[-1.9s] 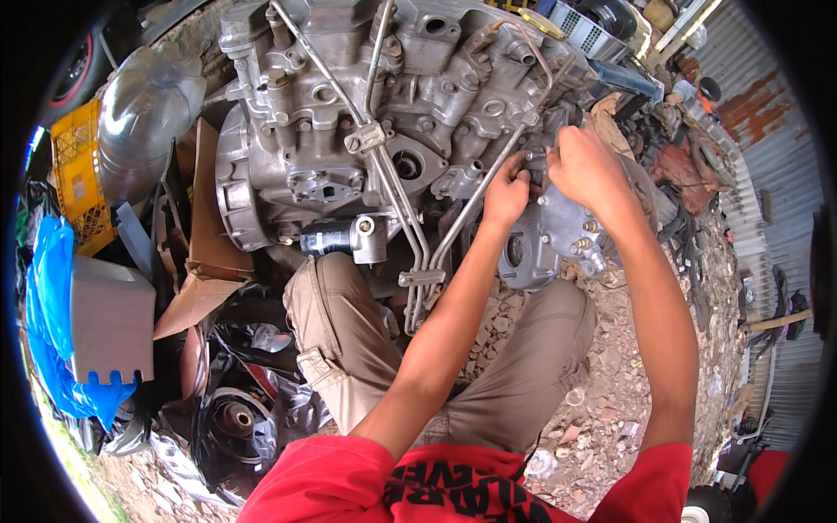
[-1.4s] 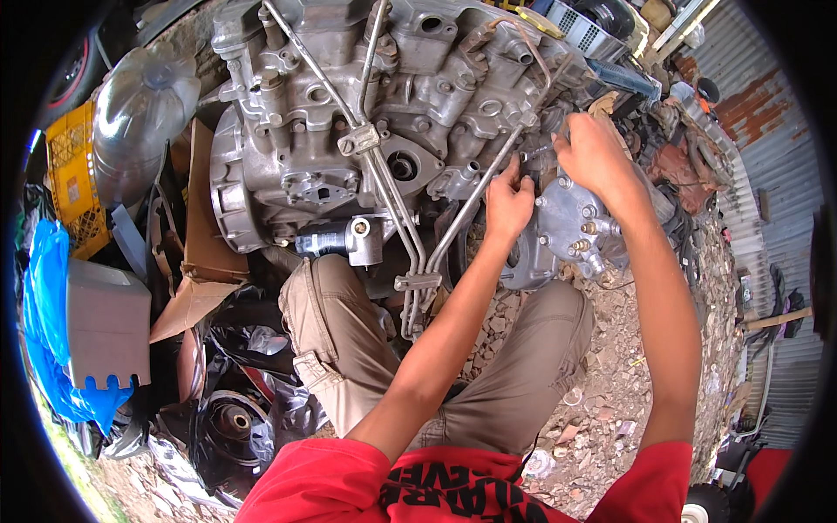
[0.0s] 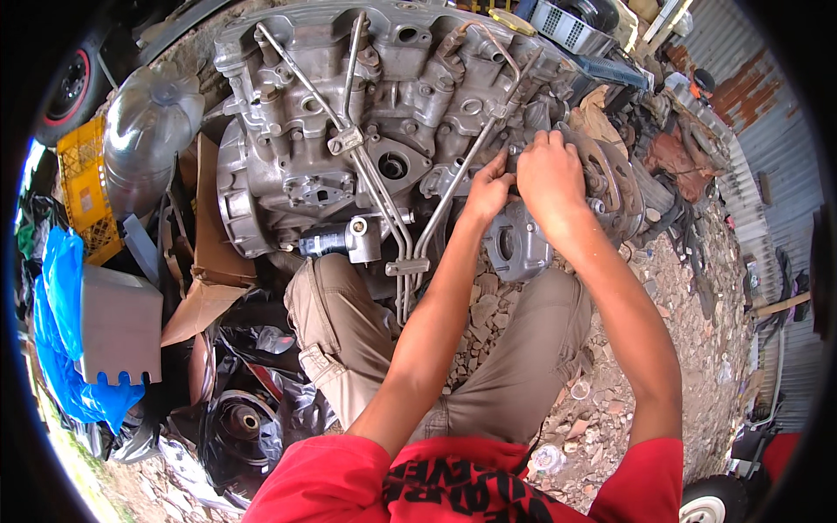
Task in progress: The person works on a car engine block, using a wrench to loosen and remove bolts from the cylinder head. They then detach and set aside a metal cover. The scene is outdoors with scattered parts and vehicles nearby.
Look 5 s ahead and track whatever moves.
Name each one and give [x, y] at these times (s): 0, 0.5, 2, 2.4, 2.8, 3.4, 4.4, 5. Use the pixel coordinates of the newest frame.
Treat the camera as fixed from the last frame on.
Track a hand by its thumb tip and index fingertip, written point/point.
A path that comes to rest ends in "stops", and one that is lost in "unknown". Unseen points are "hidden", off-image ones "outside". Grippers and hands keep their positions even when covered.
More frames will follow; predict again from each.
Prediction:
metal wrench: [515, 152] [516, 151] [519, 129] [509, 147] [523, 159] hidden [530, 133] [527, 141]
left hand: [515, 175]/[505, 147] [513, 171]/[507, 151] [509, 175]/[503, 151] [501, 165]/[498, 146] [514, 174]/[517, 157] [394, 1]/outside outside/[368, 6] outside/[363, 9]
right hand: [532, 169]/[538, 162] [536, 151]/[541, 149] [533, 105]/[538, 106] [534, 146]/[536, 148] [544, 158]/[545, 158] [531, 151]/[530, 144] [537, 128]/[538, 114] [537, 137]/[543, 125]

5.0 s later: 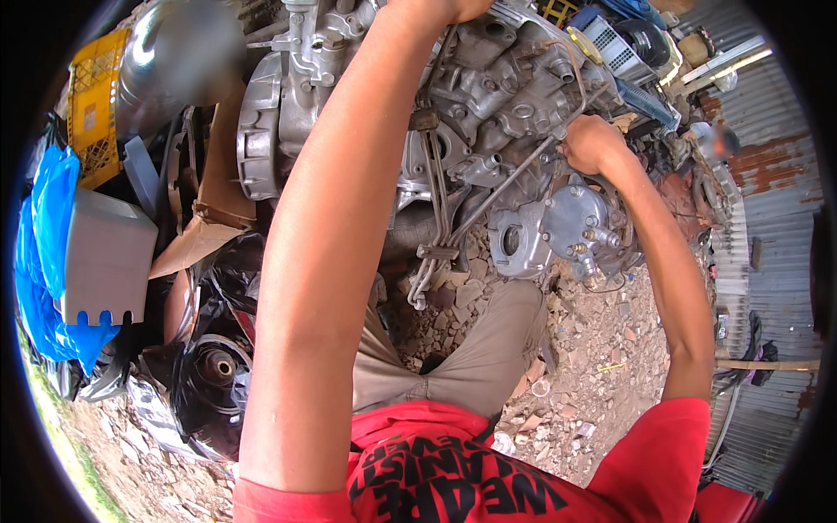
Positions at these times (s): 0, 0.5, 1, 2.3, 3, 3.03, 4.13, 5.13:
left hand: outside outside outside [541, 192]/[534, 172] [539, 170]/[527, 148] [539, 171]/[528, 148] [527, 165]/[530, 151] [527, 168]/[525, 150]
right hand: [567, 152]/[575, 142] [547, 180]/[562, 177] [547, 156]/[548, 151] [567, 129]/[575, 127] [560, 116]/[559, 118] [560, 113]/[557, 118] [567, 151]/[569, 148] [567, 179]/[569, 177]

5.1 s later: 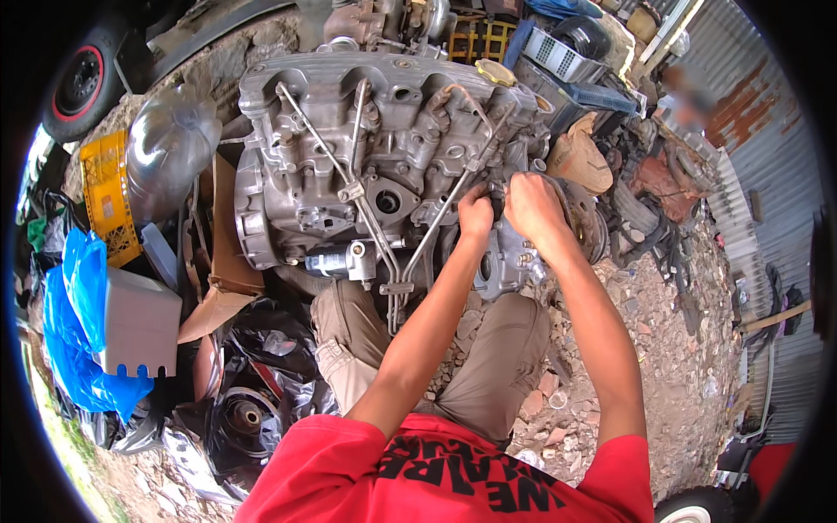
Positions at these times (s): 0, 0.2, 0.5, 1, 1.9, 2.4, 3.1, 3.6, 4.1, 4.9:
metal wrench: [498, 187] [500, 186] [502, 180] [500, 171] [495, 170] [491, 185] [504, 184] [497, 175] [498, 173] [492, 192]
left hand: [487, 199]/[486, 183] [494, 200]/[496, 185] [489, 199]/[483, 180] [499, 205]/[491, 186] [489, 204]/[486, 183] [486, 199]/[486, 182] [494, 194]/[496, 185] [497, 206]/[496, 197] [496, 206]/[492, 190] [486, 200]/[486, 184]
right hand: [516, 200]/[519, 198] [514, 199]/[518, 196] [511, 173]/[522, 179] [500, 141]/[511, 142] [505, 159]/[510, 159] [494, 199]/[512, 196] [515, 187]/[522, 185] [500, 150]/[506, 149] [503, 149]/[510, 151] [497, 198]/[518, 198]

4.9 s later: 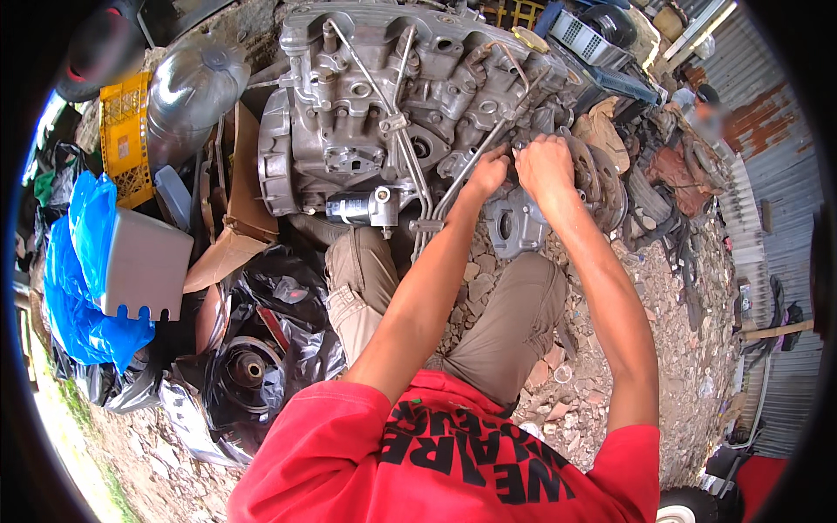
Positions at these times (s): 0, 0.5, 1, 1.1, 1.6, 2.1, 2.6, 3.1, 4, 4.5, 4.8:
metal wrench: [514, 149] [525, 144] [524, 137] [522, 134] [514, 138] [515, 139] [517, 140] [519, 134] [522, 132] [523, 137] [523, 140]
right hand: [519, 153]/[540, 156] [538, 151]/[543, 151] [529, 118]/[541, 120] [524, 114]/[537, 114] [518, 135]/[531, 129] [501, 160]/[534, 143] [532, 151]/[539, 148] [532, 125]/[543, 126] [535, 121]/[540, 123] [500, 157]/[539, 130] [506, 166]/[535, 152]

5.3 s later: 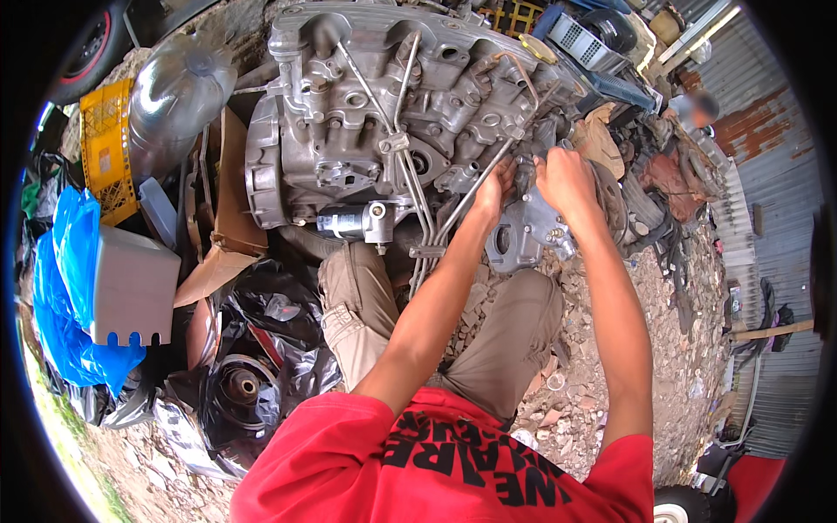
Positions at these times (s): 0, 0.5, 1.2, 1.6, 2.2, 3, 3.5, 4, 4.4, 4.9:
metal wrench: [526, 161] [521, 156] [535, 143] [523, 136] [522, 146] [520, 156] [519, 161] [529, 155] [531, 148] [533, 141]
left hand: [498, 162]/[509, 156] [502, 167]/[502, 158] [519, 178]/[512, 158] [514, 178]/[512, 157] [500, 174]/[504, 154] [510, 167]/[515, 154] [493, 160]/[505, 171] [499, 156]/[516, 172] [506, 162]/[511, 161] [513, 174]/[517, 166]
right hand: [539, 162]/[550, 172] [537, 152]/[549, 160] [541, 113]/[547, 126] [526, 112]/[526, 123] [531, 136]/[534, 132] [512, 175]/[539, 154] [531, 171]/[538, 169] [544, 155]/[549, 149] [538, 132]/[546, 128] [539, 115]/[543, 112]

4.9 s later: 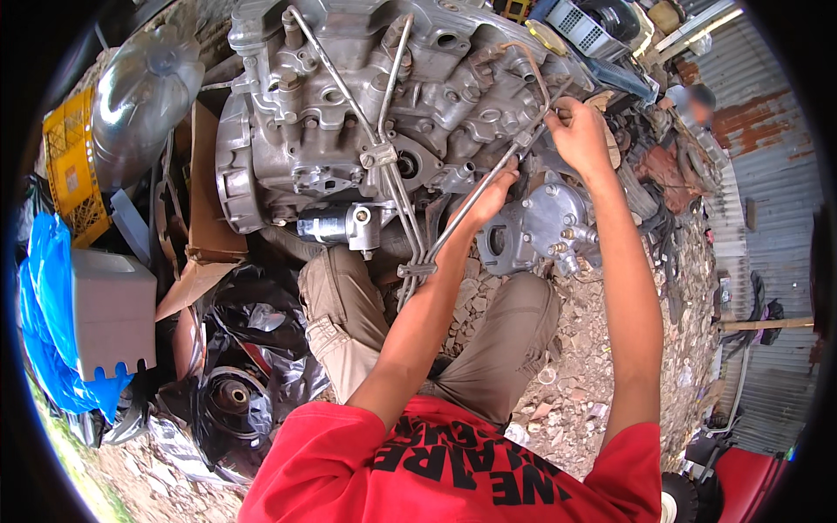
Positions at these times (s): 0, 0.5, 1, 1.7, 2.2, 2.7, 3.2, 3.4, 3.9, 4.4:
metal wrench: [535, 139] [538, 138] [531, 141] [519, 135] [523, 136] [511, 125] [502, 127] [508, 136] [516, 154] [507, 156]
left hand: [512, 173]/[515, 162] [515, 176]/[514, 160] [520, 186]/[513, 157] [506, 172]/[510, 150] [507, 184]/[502, 161] [534, 156]/[513, 130] [489, 156]/[462, 161] [489, 154]/[461, 160] [494, 158]/[471, 172] [499, 158]/[477, 168]
right hand: [544, 111]/[549, 109] [549, 117]/[557, 114] [541, 116]/[542, 122] [518, 111]/[522, 128] [536, 99]/[518, 122] [518, 107]/[519, 109] [505, 109]/[510, 114] [505, 107]/[510, 119] [534, 135]/[536, 134] [527, 147]/[541, 128]

